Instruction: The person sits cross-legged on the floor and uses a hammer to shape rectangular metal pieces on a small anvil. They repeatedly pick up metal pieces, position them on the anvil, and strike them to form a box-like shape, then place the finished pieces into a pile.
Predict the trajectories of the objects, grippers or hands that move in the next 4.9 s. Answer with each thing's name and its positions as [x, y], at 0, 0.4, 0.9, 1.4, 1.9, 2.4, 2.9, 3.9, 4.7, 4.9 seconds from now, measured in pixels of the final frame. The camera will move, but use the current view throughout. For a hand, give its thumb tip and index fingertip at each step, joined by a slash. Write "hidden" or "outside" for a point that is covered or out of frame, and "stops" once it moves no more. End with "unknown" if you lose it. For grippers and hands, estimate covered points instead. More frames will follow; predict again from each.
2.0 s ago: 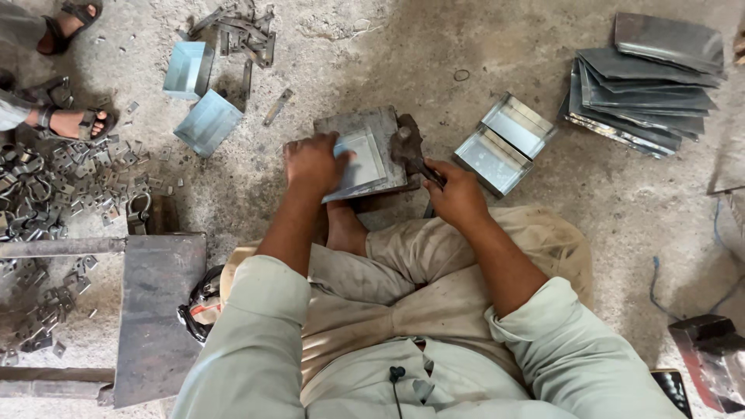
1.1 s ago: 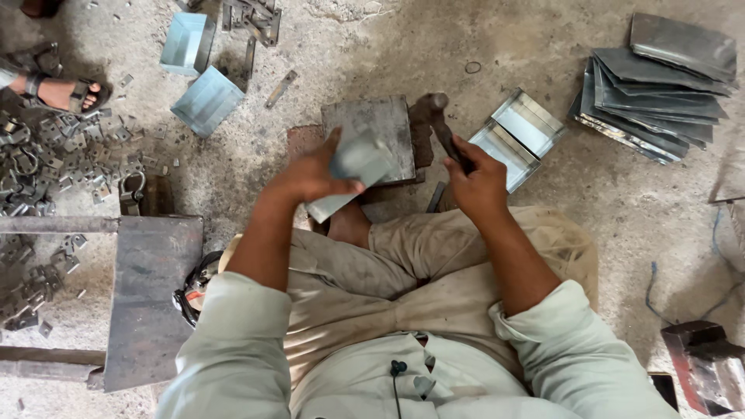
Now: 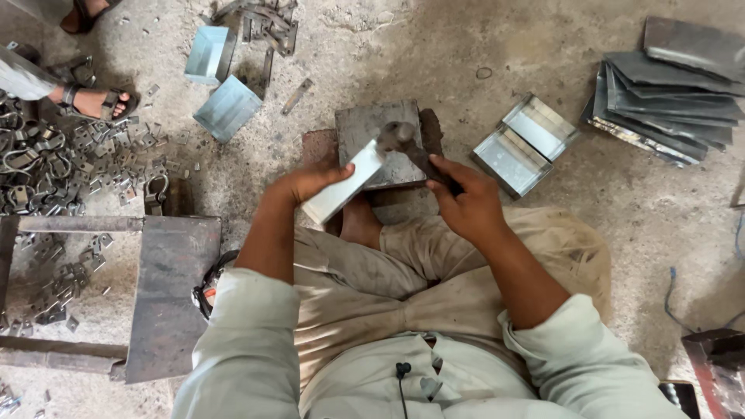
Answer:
ball-peen hammer: [420, 159] [571, 106] [446, 135] [452, 159] [445, 164] [443, 163] [447, 165] [516, 90] [372, 139] [457, 135]
folded sheet-metal box: [346, 183] [359, 135] [364, 117] [372, 127] [363, 152] [367, 143] [367, 156] [398, 135] [406, 131] [408, 132]
left hand: [354, 170]/[331, 145] [385, 173]/[321, 111] [387, 168]/[328, 108] [384, 170]/[333, 108] [336, 132]/[307, 121] [333, 155]/[315, 133] [358, 159]/[353, 124] [370, 151]/[362, 134] [379, 150]/[365, 129] [377, 149]/[365, 130]
right hand: [430, 181]/[435, 155] [548, 155]/[581, 127] [449, 174]/[458, 147] [455, 181]/[462, 159] [449, 185]/[456, 163] [448, 186]/[455, 163] [447, 184]/[454, 162] [489, 131]/[518, 109] [397, 164]/[393, 130] [452, 162]/[467, 134]

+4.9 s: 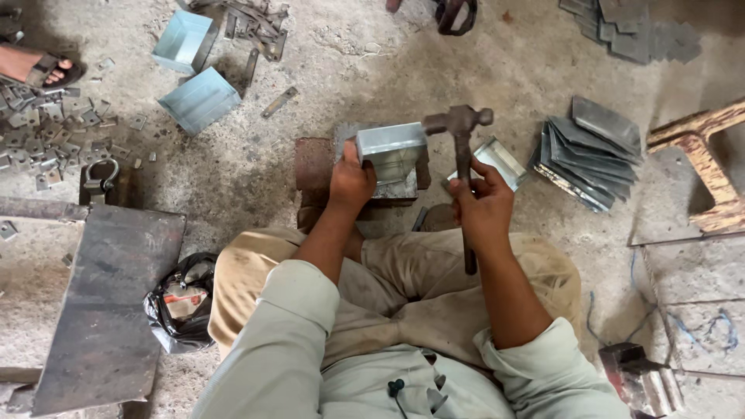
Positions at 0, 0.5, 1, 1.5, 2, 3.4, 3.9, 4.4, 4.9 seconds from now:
ball-peen hammer: [463, 157] [467, 150] [439, 158] [426, 172] [405, 193] [406, 205] stops
folded sheet-metal box: [391, 151] [352, 158] [351, 161] [348, 167] [330, 178] [123, 34] stops
left hand: [365, 162]/[357, 142] [348, 150]/[357, 141] [342, 153]/[352, 146] [323, 153]/[330, 120] [314, 170]/[285, 137] [281, 158]/[265, 151] [296, 161]/[291, 157] [295, 164]/[288, 163] [288, 160]/[280, 158]
right hand: [453, 180]/[465, 158] [456, 178]/[469, 158] [432, 181]/[440, 158] [420, 192]/[426, 174] [399, 207]/[406, 184] [433, 184]/[442, 164] [460, 167]/[466, 164] [434, 195]/[438, 193] [435, 211]/[443, 211]

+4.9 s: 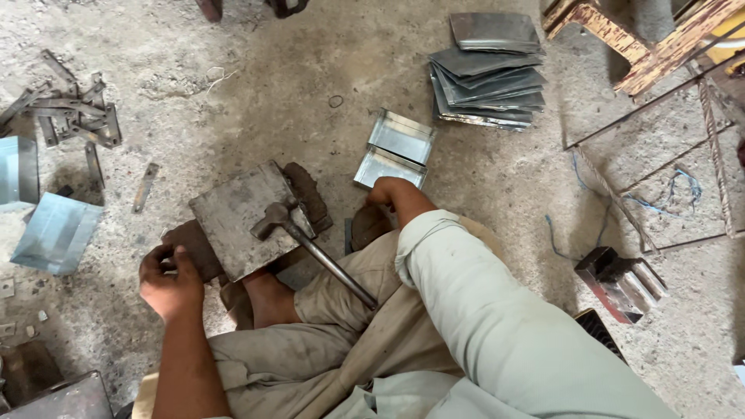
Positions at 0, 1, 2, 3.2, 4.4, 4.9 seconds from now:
ball-peen hammer: [309, 243] [309, 243] [311, 211] [334, 174] [335, 174] [308, 200]
folded sheet-metal box: [390, 170] [313, 197] [215, 235] [226, 223] [261, 204] [243, 230]
left hand: [178, 248]/[170, 249] [179, 249]/[199, 238] [177, 242]/[178, 214] [213, 223]/[215, 206] [234, 222]/[215, 202] [228, 225]/[232, 209]
right hand: [367, 206]/[376, 200] [325, 235]/[332, 210] [319, 232]/[323, 198] [330, 209]/[339, 195] [320, 204]/[321, 164] [314, 221]/[304, 183]

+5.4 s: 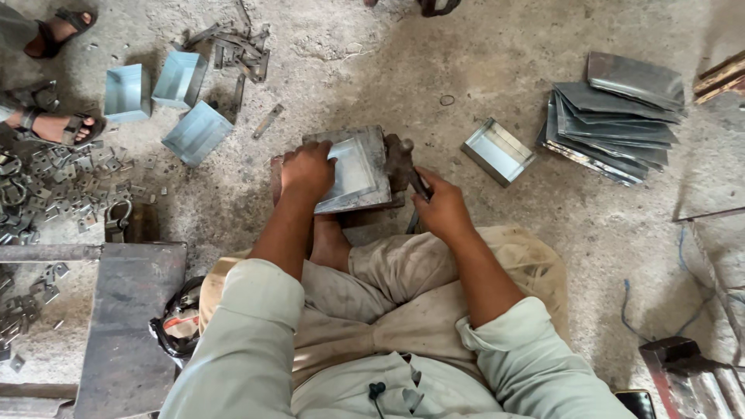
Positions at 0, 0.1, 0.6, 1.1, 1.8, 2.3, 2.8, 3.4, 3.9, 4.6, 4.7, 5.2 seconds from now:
ball-peen hammer: [413, 178] [412, 179] [417, 173] [454, 161] [430, 166] [428, 167] [441, 152] [414, 152] [408, 165] [409, 180] [411, 181] [423, 172]
folded sheet-metal box: [348, 172] [348, 172] [351, 166] [329, 195] [352, 197] [349, 227] [344, 170] [344, 173] [346, 172] [347, 177] [351, 177] [329, 155]
left hand: [333, 160]/[329, 146] [338, 162]/[328, 144] [353, 204]/[333, 138] [331, 177]/[308, 159] [330, 217]/[357, 155] [335, 201]/[321, 179] [337, 168]/[346, 154] [336, 169]/[346, 159] [337, 170]/[348, 158] [349, 192]/[328, 149] [349, 211]/[331, 149] [356, 194]/[286, 133]
right hand: [412, 195]/[416, 164] [412, 196]/[414, 166] [414, 192]/[418, 163] [433, 184]/[449, 156] [423, 184]/[434, 154] [423, 186]/[434, 156] [438, 178]/[456, 145] [417, 182]/[427, 146] [408, 185]/[415, 156] [411, 200]/[414, 173] [411, 199]/[414, 172] [421, 192]/[424, 160]

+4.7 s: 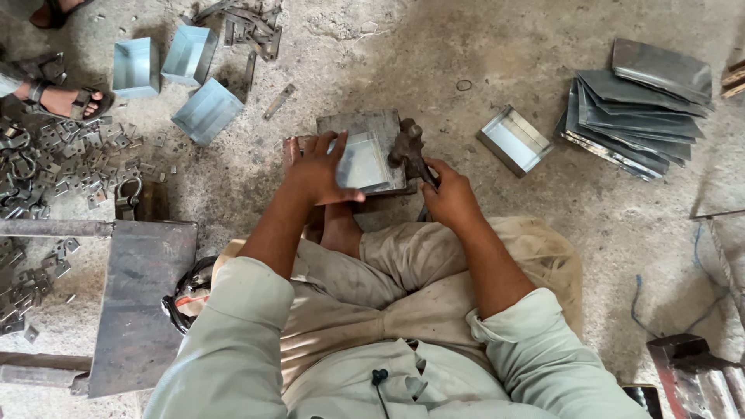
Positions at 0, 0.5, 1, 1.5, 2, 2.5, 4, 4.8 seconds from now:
ball-peen hammer: [421, 168] [432, 158] [413, 160] [432, 161] [447, 142] [448, 153] [402, 197] [402, 197]
folded sheet-metal box: [361, 162] [340, 139] [359, 133] [369, 130] [371, 152] [372, 157] [190, 64] [190, 64]
folded sheet-metal box: [514, 141] [514, 141] [514, 141] [514, 141] [514, 141] [514, 141] [522, 139] [496, 133]
left hand: [359, 196]/[342, 133] [367, 179]/[297, 114] [374, 177]/[313, 114] [372, 176]/[315, 110] [360, 191]/[338, 129] [362, 193]/[340, 132] [307, 245]/[290, 253] [295, 203]/[288, 202]
right hand: [422, 185]/[427, 158] [433, 178]/[438, 146] [430, 184]/[435, 155] [428, 186]/[433, 157] [434, 172]/[442, 141] [442, 175]/[450, 149] [497, 166]/[507, 168] [488, 143]/[505, 144]

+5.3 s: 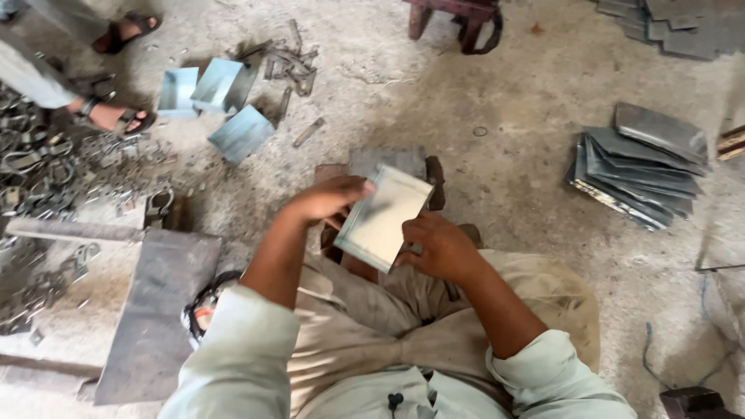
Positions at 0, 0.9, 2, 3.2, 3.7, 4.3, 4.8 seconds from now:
ball-peen hammer: [422, 213] [450, 195] [479, 161] [427, 175] [438, 194] [425, 198] [425, 199]
folded sheet-metal box: [383, 216] [375, 180] stops
left hand: [364, 192]/[357, 184] [365, 173]/[370, 163] [370, 175]/[374, 167] [365, 173]/[368, 164] [378, 181]/[362, 148] [356, 219]/[365, 155] [351, 217]/[361, 152]
right hand: [401, 261]/[407, 239] [443, 196]/[443, 209] [464, 182]/[478, 154] [438, 191]/[442, 166] [444, 207]/[445, 184] [437, 208]/[434, 190] [438, 208]/[434, 191]

